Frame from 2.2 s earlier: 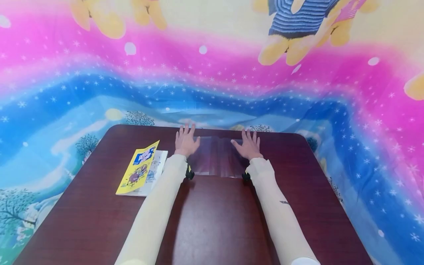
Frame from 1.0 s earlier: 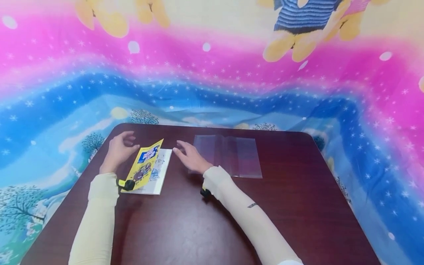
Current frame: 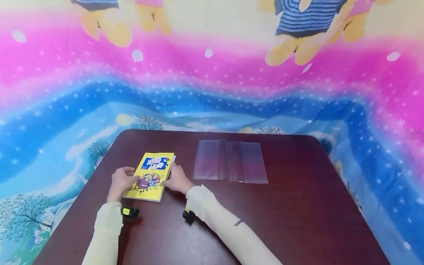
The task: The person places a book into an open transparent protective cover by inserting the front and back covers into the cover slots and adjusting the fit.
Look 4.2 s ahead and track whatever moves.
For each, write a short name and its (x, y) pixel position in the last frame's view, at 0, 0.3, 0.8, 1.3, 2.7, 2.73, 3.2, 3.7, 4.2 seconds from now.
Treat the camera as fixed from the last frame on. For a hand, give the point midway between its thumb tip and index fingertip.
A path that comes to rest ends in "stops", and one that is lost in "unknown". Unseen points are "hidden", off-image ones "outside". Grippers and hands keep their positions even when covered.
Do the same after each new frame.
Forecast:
yellow paperback book: (151, 176) (151, 177) (149, 174) (151, 168) (185, 157) (187, 156) (204, 153) (221, 151) (235, 154)
left hand: (138, 174) (136, 172) (135, 168) (136, 164) (170, 153) (172, 153) (190, 149) (207, 148) (222, 151)
right hand: (165, 173) (164, 177) (166, 175) (169, 169) (200, 158) (202, 158) (219, 153) (236, 153) (250, 155)

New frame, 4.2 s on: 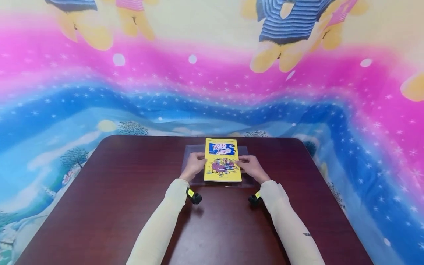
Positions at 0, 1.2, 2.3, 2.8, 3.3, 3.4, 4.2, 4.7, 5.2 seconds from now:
yellow paperback book: (222, 159) (236, 166) (236, 170) (236, 170) (236, 170) (236, 170) (236, 170) (234, 169) (232, 169)
left hand: (209, 157) (223, 164) (222, 168) (222, 167) (224, 170) (224, 170) (225, 170) (212, 162) (204, 165)
right hand: (238, 160) (253, 167) (252, 170) (252, 169) (252, 170) (252, 170) (250, 163) (244, 153) (227, 153)

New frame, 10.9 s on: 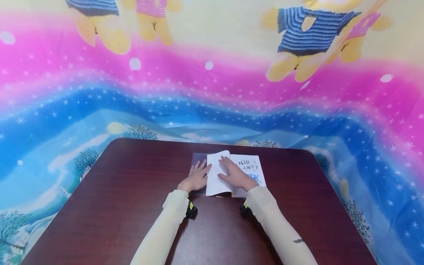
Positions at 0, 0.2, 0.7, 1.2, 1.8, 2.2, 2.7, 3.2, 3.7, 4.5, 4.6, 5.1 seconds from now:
yellow paperback book: (235, 174) (234, 174) (234, 174) (230, 172) (224, 172) (224, 173) stops
right hand: (221, 168) (229, 168) (230, 172) (225, 171) (218, 171) (217, 173) (218, 176) (217, 176) (217, 176) (233, 164) (243, 162) (250, 171)

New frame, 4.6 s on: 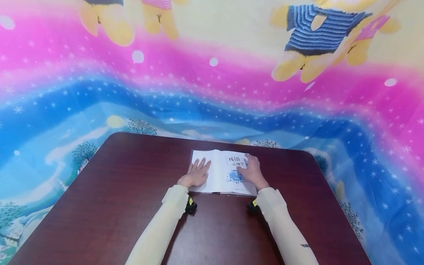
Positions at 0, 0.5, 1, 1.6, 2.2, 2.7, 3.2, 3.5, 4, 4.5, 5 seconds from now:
yellow paperback book: (222, 172) (222, 173) (222, 172) (223, 171) (222, 171) (222, 172) (222, 171) (222, 170) (217, 169) (211, 169) (208, 165)
right hand: (244, 161) (250, 170) (249, 174) (252, 164) (252, 169) (251, 172) (253, 167) (249, 161) (232, 152) (227, 152) (224, 150)

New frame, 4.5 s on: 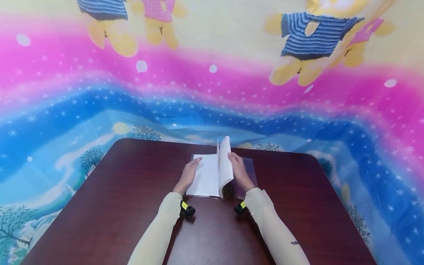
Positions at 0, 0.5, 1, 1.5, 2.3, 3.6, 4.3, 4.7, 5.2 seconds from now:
left hand: (202, 159) (197, 151) (195, 155) (199, 158) (211, 157) (233, 157) (234, 168) (236, 171) (233, 175)
right hand: (228, 155) (226, 154) (225, 158) (226, 162) (228, 160) (244, 182) stops

